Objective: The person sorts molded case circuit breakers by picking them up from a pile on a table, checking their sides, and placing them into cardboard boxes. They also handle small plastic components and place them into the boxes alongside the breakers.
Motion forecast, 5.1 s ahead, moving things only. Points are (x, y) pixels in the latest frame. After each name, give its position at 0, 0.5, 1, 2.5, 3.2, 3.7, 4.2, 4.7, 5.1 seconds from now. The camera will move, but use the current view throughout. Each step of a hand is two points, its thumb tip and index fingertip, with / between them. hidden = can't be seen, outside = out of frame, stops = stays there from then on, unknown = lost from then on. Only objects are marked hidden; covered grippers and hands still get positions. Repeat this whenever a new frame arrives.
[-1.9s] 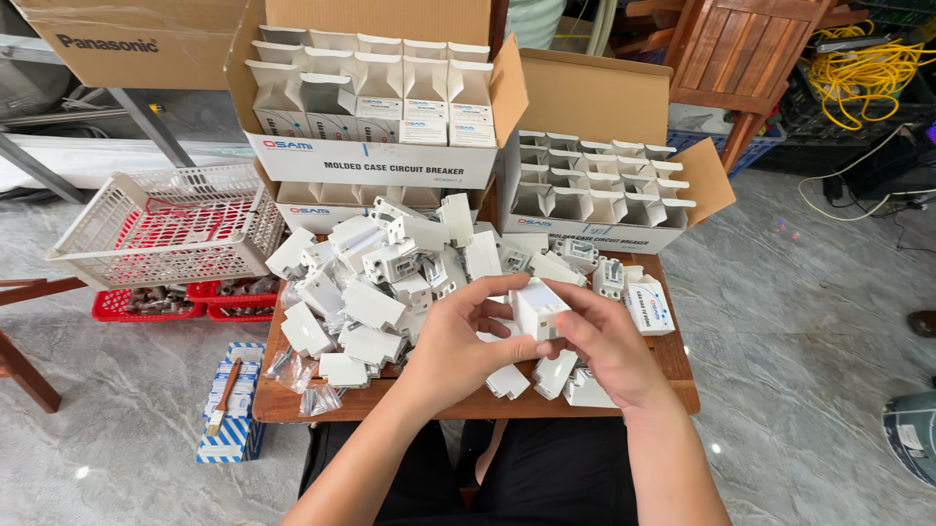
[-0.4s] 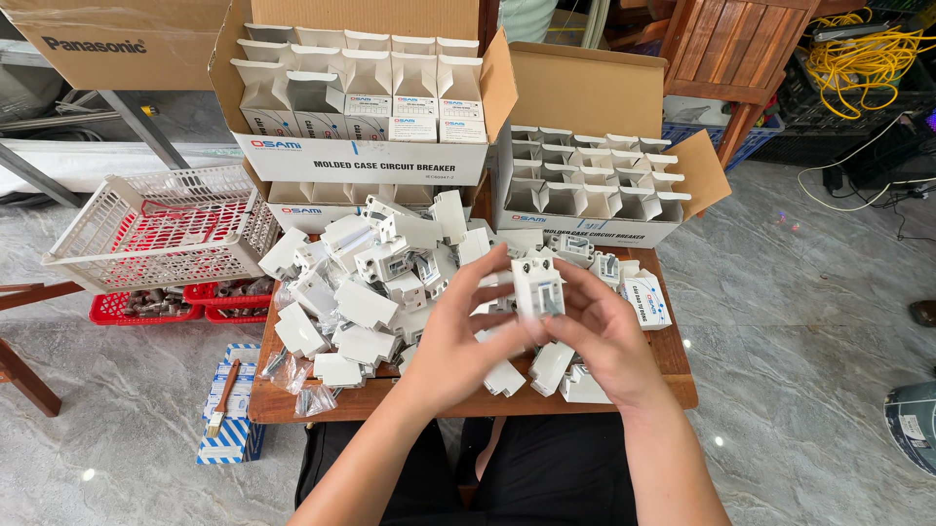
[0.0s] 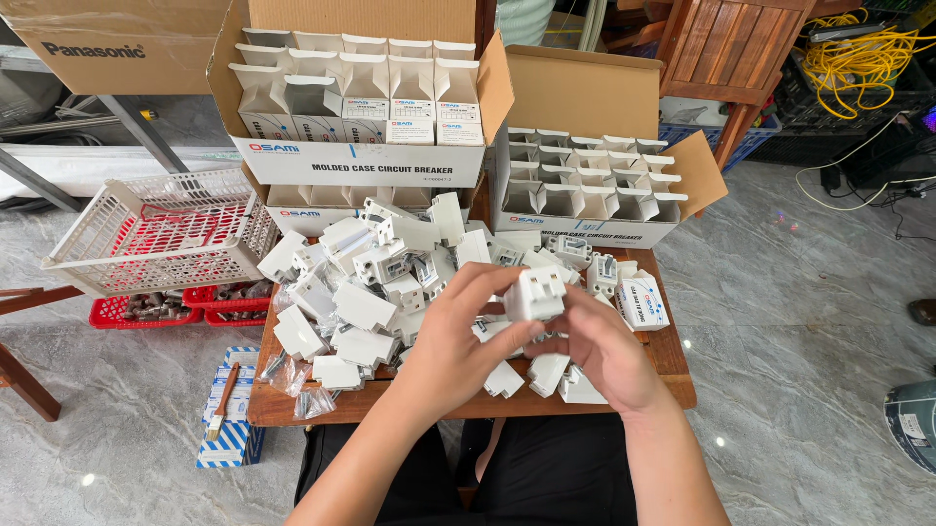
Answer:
white circuit breaker: (535, 295) (540, 299) (544, 299) (525, 300) (512, 315) (523, 323) (525, 323) (516, 320) (504, 313)
left hand: (540, 326)/(529, 273) (520, 296)/(513, 279) (545, 332)/(532, 267) (514, 299)/(512, 278) (486, 284)/(525, 273) (499, 286)/(537, 283) (501, 288)/(539, 297) (491, 281)/(529, 287) (477, 281)/(515, 285)
right hand: (571, 312)/(529, 280) (532, 348)/(544, 256) (525, 332)/(536, 275) (521, 323)/(554, 280) (506, 334)/(527, 293) (521, 324)/(532, 310) (501, 357)/(519, 306) (500, 348)/(513, 308) (489, 340)/(502, 325)

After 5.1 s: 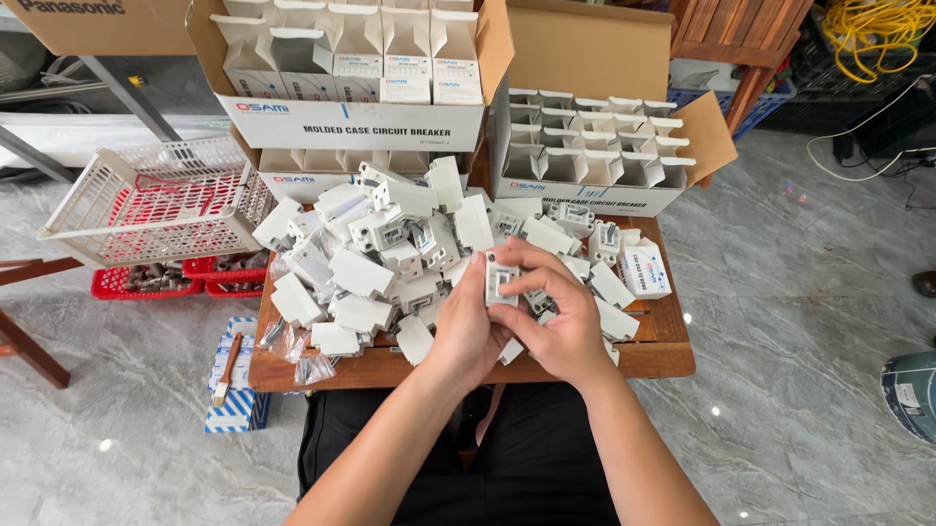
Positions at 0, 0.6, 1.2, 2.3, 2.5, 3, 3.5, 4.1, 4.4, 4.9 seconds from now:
white circuit breaker: (502, 282) (418, 277) (543, 290) (588, 280) (585, 284) (580, 295) (593, 297) (596, 313) (590, 319) (549, 307)
small white OSAMI product box: (645, 269) (645, 269) (650, 263) (551, 305) (547, 304) (537, 310) (538, 317) (540, 321) (540, 324) (531, 313)
left hand: (474, 250)/(513, 253) (394, 249)/(421, 228) (557, 308)/(521, 262) (593, 303)/(563, 272) (586, 306)/(561, 274) (583, 327)/(561, 281) (569, 342)/(543, 290) (564, 347)/(554, 296) (567, 348)/(555, 296) (557, 343)/(538, 284)
right hand: (486, 308)/(499, 293) (463, 354)/(459, 347) (615, 279)/(654, 265) (558, 321)/(584, 286) (556, 319)/(579, 287) (576, 316)/(586, 279) (590, 318)/(599, 284) (593, 332)/(597, 292) (586, 338)/(588, 295) (580, 327)/(568, 317)

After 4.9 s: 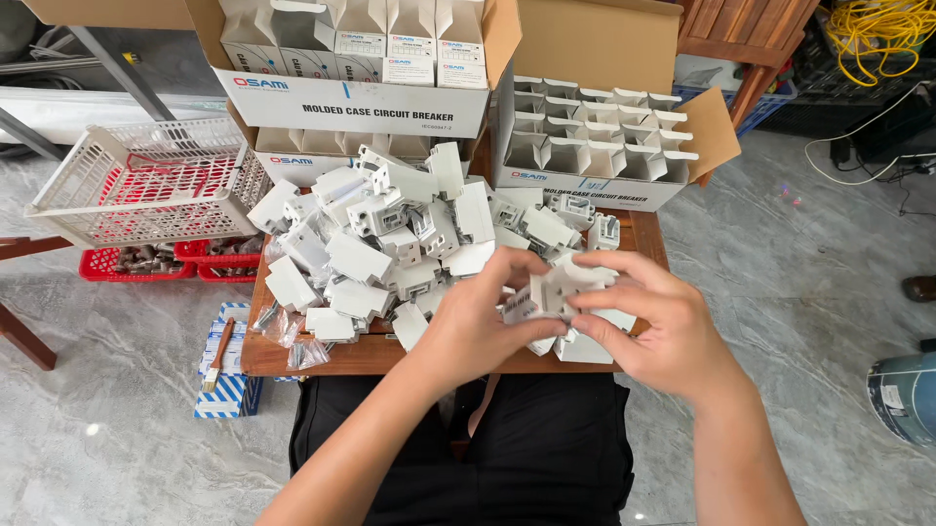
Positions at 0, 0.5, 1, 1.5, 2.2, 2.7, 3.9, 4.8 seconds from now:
white circuit breaker: (548, 297) (483, 250) (474, 269) (479, 277) hidden hidden hidden hidden
small white OSAMI product box: (532, 300) (474, 249) (466, 269) (472, 275) (475, 308) (480, 318) (520, 329) (456, 301)
small clear bag of screws: hidden hidden hidden (504, 356) (498, 292) hidden hidden hidden
left hand: (556, 332)/(538, 272) (481, 282)/(439, 234) (472, 301)/(439, 254) (474, 308)/(444, 260) (502, 331)/(481, 284) (508, 344)/(491, 293) (525, 349)/(510, 320) (471, 303)/(459, 271)
right hand: (580, 317)/(568, 307) (462, 357)/(463, 365) (462, 349)/(467, 345) (511, 362)/(515, 357) (510, 311)/(506, 306) (506, 310)/(500, 312) (541, 333)/(526, 315) (481, 285)/(470, 276)

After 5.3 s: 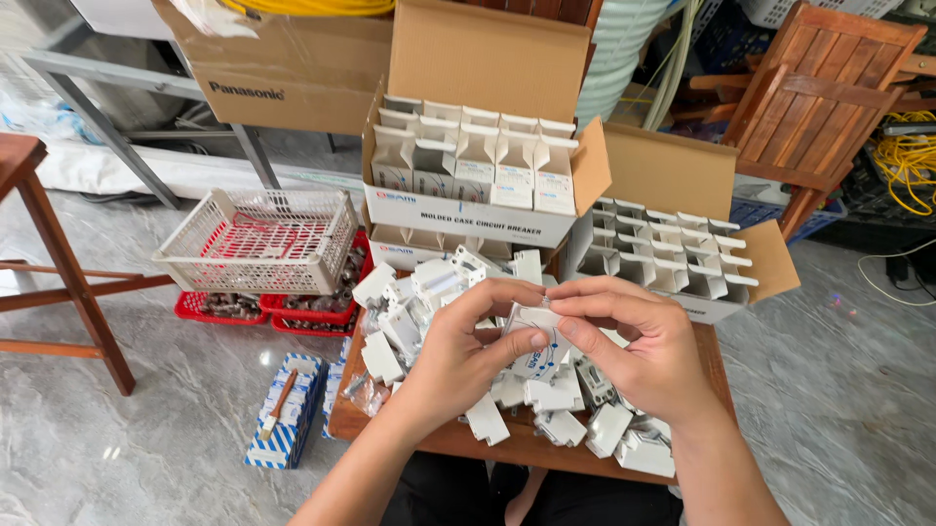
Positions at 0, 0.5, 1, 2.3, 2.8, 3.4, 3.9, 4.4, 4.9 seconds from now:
small white OSAMI product box: (534, 339) (507, 246) (495, 230) (477, 207) (474, 171) (464, 189) stops
small white OSAMI product box: (434, 168) (434, 168) (434, 168) (434, 168) (434, 168) (432, 156) (429, 132) (605, 250) (710, 364)
left hand: (546, 335)/(539, 303) (508, 231)/(498, 203) (489, 210)/(491, 196) (457, 188)/(472, 154) (431, 186)/(435, 181) (412, 192)/(422, 189) (413, 151)/(421, 160) (580, 279)/(592, 268) (595, 400)/(596, 394)
right hand: (559, 323)/(551, 308) (513, 246)/(505, 203) (498, 241)/(494, 205) (475, 225)/(465, 168) (485, 183)/(478, 139) (477, 191)/(469, 191) (518, 194)/(508, 190) (596, 295)/(602, 261) (718, 365)/(728, 364)

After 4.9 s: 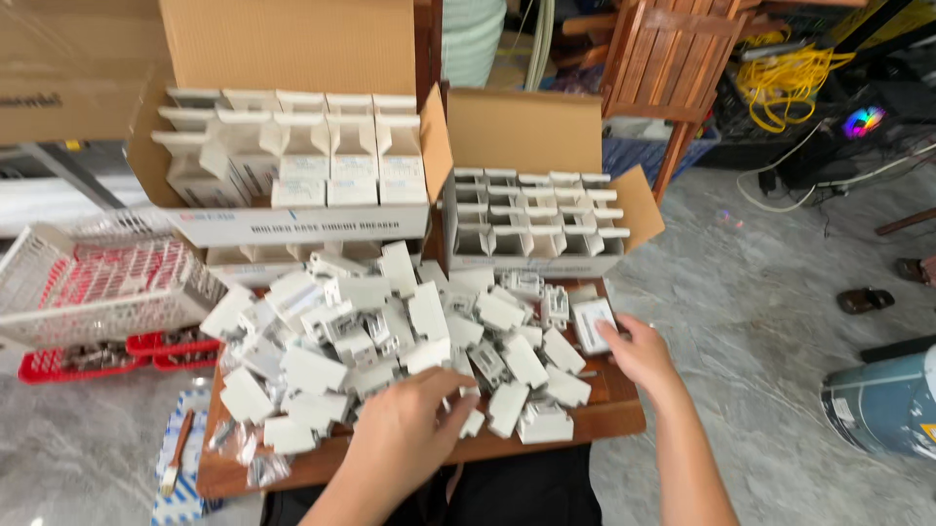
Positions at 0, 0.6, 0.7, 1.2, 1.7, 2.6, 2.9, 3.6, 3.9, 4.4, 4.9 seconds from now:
white circuit breaker: (554, 305) (554, 303) (552, 306) (500, 330) (448, 330) (451, 340) (447, 353) (448, 338) (450, 350) (451, 361) (444, 346)
left hand: (468, 399)/(472, 390) (474, 391)/(481, 386) (466, 394)/(473, 391) (459, 364)/(455, 336) (441, 366)/(432, 310) (437, 382)/(419, 307) (440, 379)/(440, 325) (433, 371)/(422, 311) (426, 351)/(445, 335) (446, 415)/(437, 319) (458, 376)/(440, 321)
right hand: (600, 322)/(614, 315) (561, 321)/(558, 289) (559, 323)/(557, 293) (517, 355)/(500, 305) (456, 362)/(457, 312) (453, 377)/(457, 312) (482, 360)/(448, 320) (456, 379)/(454, 306) (443, 393)/(445, 330) (464, 382)/(452, 322) (448, 370)/(452, 323)

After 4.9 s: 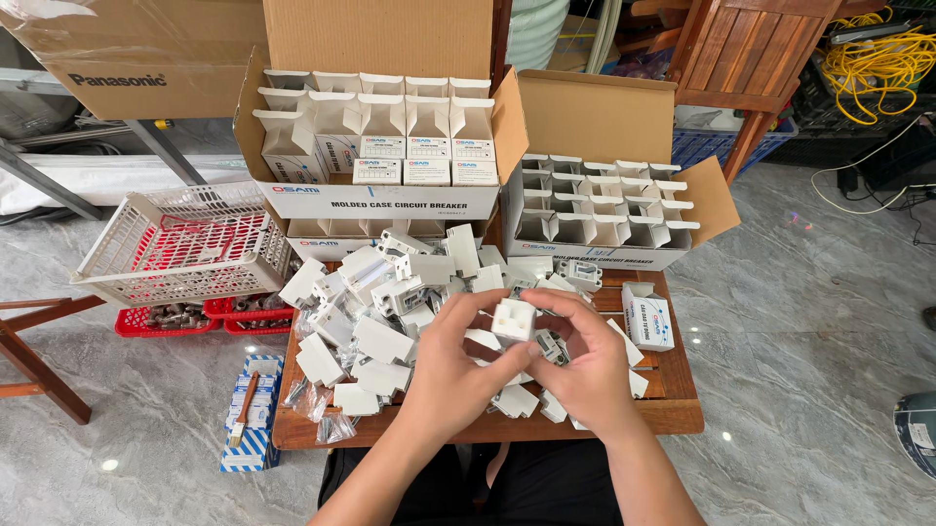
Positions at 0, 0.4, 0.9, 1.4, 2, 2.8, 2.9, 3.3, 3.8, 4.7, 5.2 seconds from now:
small white OSAMI product box: (649, 320) (649, 320) (649, 320) (649, 320) (649, 320) (649, 320) (649, 320) (649, 320) (649, 320) (649, 320) (667, 312)
white circuit breaker: (513, 321) (513, 318) (524, 318) (519, 325) (510, 326) (498, 345) (502, 348) (513, 355) (510, 345) (679, 289) (674, 270)
left hand: (531, 348)/(513, 296) (501, 332)/(508, 303) (492, 326)/(507, 298) (493, 318)/(511, 300) (495, 327)/(499, 318) (474, 306)/(508, 302) (476, 310)/(513, 308) (490, 313)/(525, 321) (491, 307)/(525, 307) (638, 314)/(629, 300) (696, 341)/(641, 295)
right hand: (518, 343)/(525, 298) (536, 343)/(543, 309) (526, 339)/(540, 295) (520, 349)/(537, 302) (511, 344)/(538, 305) (496, 362)/(501, 312) (503, 357)/(502, 319) (514, 345)/(512, 328) (499, 365)/(505, 335) (672, 308)/(689, 288) (682, 271)/(672, 272)

